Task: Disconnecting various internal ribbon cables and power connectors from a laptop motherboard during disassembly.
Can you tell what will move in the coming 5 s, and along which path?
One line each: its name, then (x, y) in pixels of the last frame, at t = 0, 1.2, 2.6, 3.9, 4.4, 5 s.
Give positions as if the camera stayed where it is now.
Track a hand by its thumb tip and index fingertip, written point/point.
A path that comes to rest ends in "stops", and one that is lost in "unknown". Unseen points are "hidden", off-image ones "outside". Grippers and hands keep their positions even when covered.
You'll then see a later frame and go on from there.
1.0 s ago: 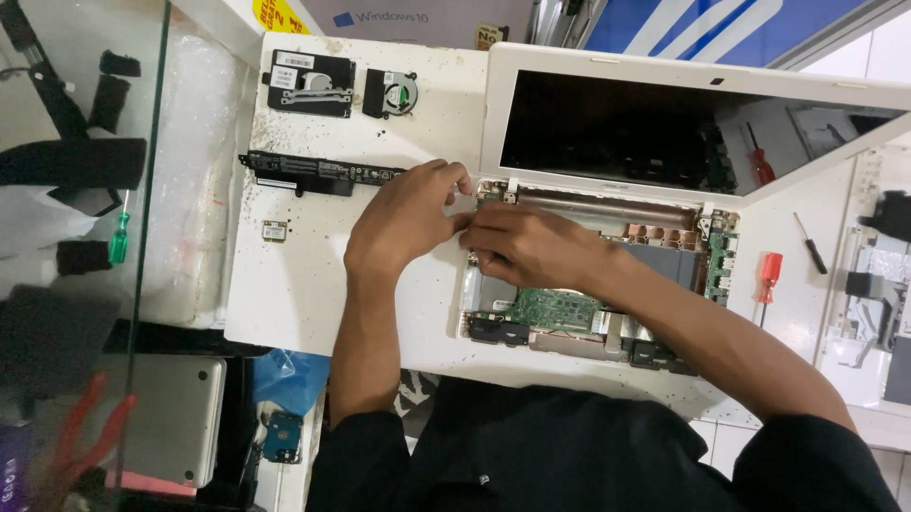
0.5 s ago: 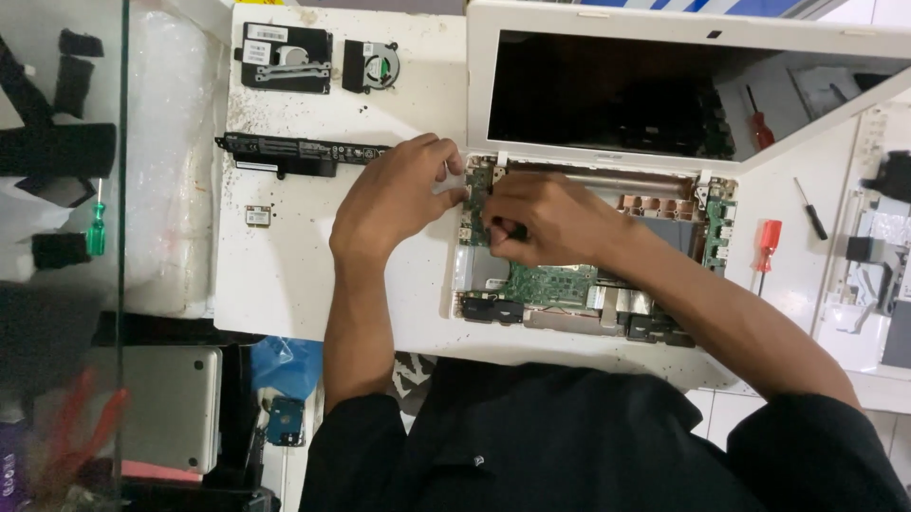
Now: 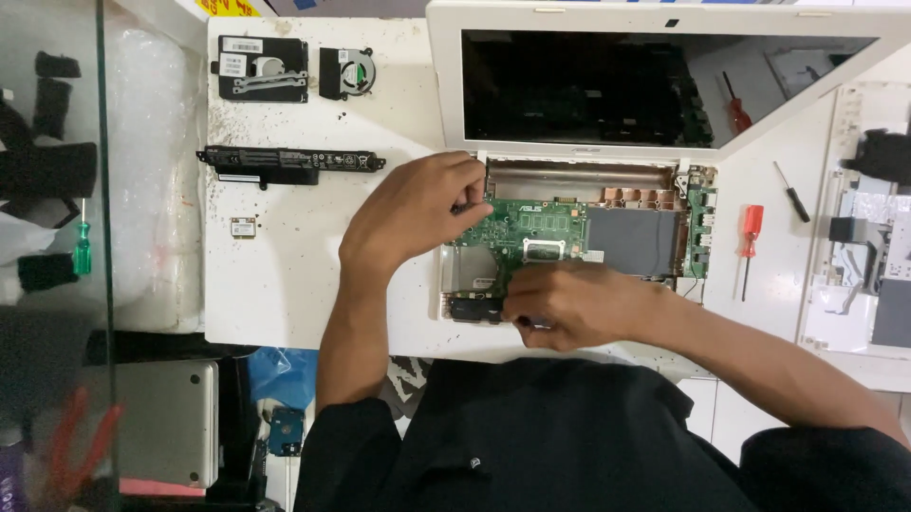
small laptop cooling fan: (349, 73) (349, 73) (349, 96) (622, 271) (572, 256) (541, 323)
left hand: (481, 207)/(466, 212) (568, 247)/(576, 235) (362, 132)/(342, 69) (651, 299)/(641, 270) (583, 278)/(600, 232) (567, 342)/(574, 295)
right hand: (514, 324)/(526, 320) (550, 300)/(557, 301) (465, 276)/(454, 259) (674, 264)/(666, 260) (645, 262)/(661, 247) (595, 333)/(596, 303)

